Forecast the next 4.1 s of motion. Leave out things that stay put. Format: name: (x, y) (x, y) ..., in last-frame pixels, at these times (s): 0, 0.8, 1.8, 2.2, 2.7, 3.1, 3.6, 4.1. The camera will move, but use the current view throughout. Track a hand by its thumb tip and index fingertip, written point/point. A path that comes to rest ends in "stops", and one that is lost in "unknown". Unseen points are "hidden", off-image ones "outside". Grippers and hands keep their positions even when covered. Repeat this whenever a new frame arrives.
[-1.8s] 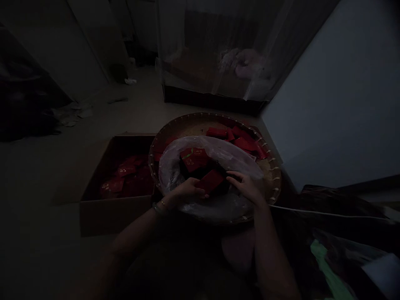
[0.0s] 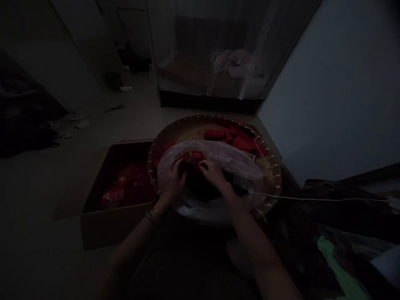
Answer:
red foil packet: (191, 169) (201, 181) (204, 183) (202, 180) (204, 178) (204, 180) (193, 174) (193, 174)
left hand: (186, 171)/(184, 160) (197, 177)/(198, 177) (197, 181)/(199, 179) (196, 179)/(198, 178) (193, 175)/(197, 175) (202, 187)/(206, 172) (194, 177)/(192, 166) (193, 177)/(191, 166)
right hand: (200, 167)/(197, 166) (210, 174)/(207, 169) (211, 174)/(212, 176) (208, 179)/(206, 178) (208, 179)/(203, 177) (207, 177)/(201, 181) (212, 201)/(205, 185) (203, 196)/(198, 194)

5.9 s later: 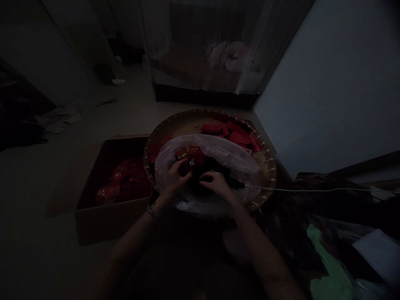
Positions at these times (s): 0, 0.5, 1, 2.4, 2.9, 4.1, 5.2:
left hand: (190, 171)/(187, 160) (195, 177)/(194, 165) (195, 177)/(194, 164) (192, 175)/(195, 160) (189, 171)/(186, 157) (192, 175)/(191, 159) (192, 175)/(192, 160)
right hand: (201, 182)/(199, 179) (202, 167)/(201, 163) (202, 170)/(198, 162) (204, 196)/(198, 183) (198, 184)/(192, 176) (202, 168)/(198, 164) (194, 172)/(191, 164)

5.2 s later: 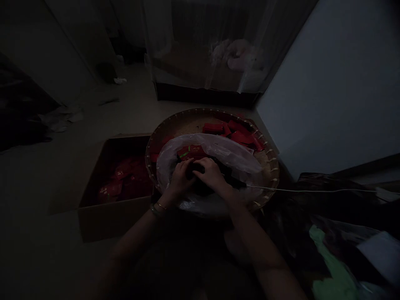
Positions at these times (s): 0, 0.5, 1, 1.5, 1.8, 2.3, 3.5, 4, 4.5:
red foil packet: (191, 171) (192, 171) (193, 172) (195, 171) (195, 172) (197, 173) (201, 173) (205, 177) (203, 173)
left hand: (194, 174)/(194, 159) (194, 175)/(195, 160) (194, 175)/(196, 166) (198, 179)/(196, 161) (197, 181)/(199, 163) (199, 181)/(198, 162) (199, 182)/(200, 174) stops
right hand: (195, 171)/(193, 163) (198, 168)/(195, 168) (199, 172)/(195, 172) (203, 172)/(199, 171) (199, 171)/(195, 171) (202, 169)/(199, 169) (217, 166)/(212, 169) (214, 181)/(212, 183) (218, 166)/(214, 166)

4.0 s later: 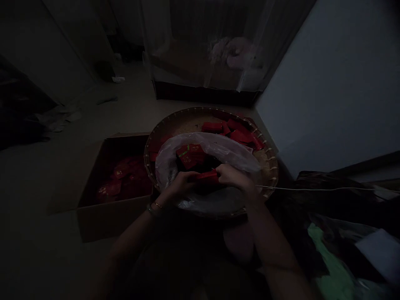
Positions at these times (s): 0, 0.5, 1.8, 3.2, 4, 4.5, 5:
left hand: (199, 184)/(202, 176) (199, 183)/(201, 175) (199, 185)/(200, 178) (198, 183)/(199, 176) (198, 184)/(200, 177) (204, 190)/(204, 184) (206, 188)/(205, 182)
right hand: (213, 181)/(212, 182) (217, 166)/(213, 165) (209, 183)/(214, 181) (217, 171)/(218, 173) (216, 173)/(208, 169) (210, 177)/(205, 178) (207, 165)/(208, 168)

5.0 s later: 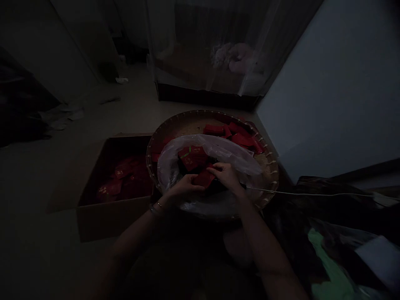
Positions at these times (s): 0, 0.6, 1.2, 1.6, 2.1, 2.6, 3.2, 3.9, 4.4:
red foil packet: (204, 178) (200, 169) (213, 181) (212, 177) (211, 180) (201, 169) (206, 181) hidden hidden
red foil packet: hidden hidden hidden hidden hidden hidden hidden (190, 163) (198, 166)
black corded heat sealer: hidden (221, 176) (232, 174) (232, 169) (230, 173) (231, 171) (238, 187) stops
left hand: (207, 189)/(206, 183) (203, 184)/(201, 177) (214, 194)/(216, 189) (210, 193)/(212, 190) (210, 193)/(212, 189) (201, 184)/(200, 180) (203, 194)/(205, 190) (181, 163)/(179, 158) (193, 172)/(193, 165)
right hand: (208, 167)/(209, 170) (222, 183)/(220, 172) (225, 174)/(223, 168) (229, 173)/(227, 167) (225, 174)/(223, 169) (228, 175)/(228, 167) (212, 166)/(214, 174) (192, 168)/(194, 163) (206, 163)/(200, 161)

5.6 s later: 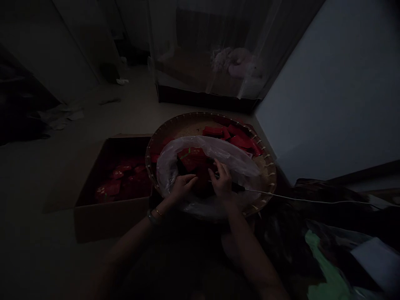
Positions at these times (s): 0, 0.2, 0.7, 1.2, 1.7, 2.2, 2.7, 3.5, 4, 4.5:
red foil packet: (201, 179) (201, 178) (203, 179) (204, 178) (204, 175) (203, 177) (202, 173) (190, 167) (190, 169) (187, 167)
black corded heat sealer: (234, 187) (234, 187) (234, 187) (234, 187) (234, 187) (234, 187) (234, 187) (231, 176) stops
left hand: (198, 179)/(201, 179) (197, 178)/(201, 179) (197, 181)/(200, 180) (195, 178)/(198, 176) (194, 178)/(196, 176) (193, 175)/(195, 173) (197, 180)/(201, 168) (191, 173)/(189, 161) stops
right hand: (210, 169)/(211, 160) (208, 173)/(206, 163) (210, 171)/(211, 172) (211, 175)/(211, 180) (213, 173)/(212, 178) (210, 174)/(202, 175) unknown

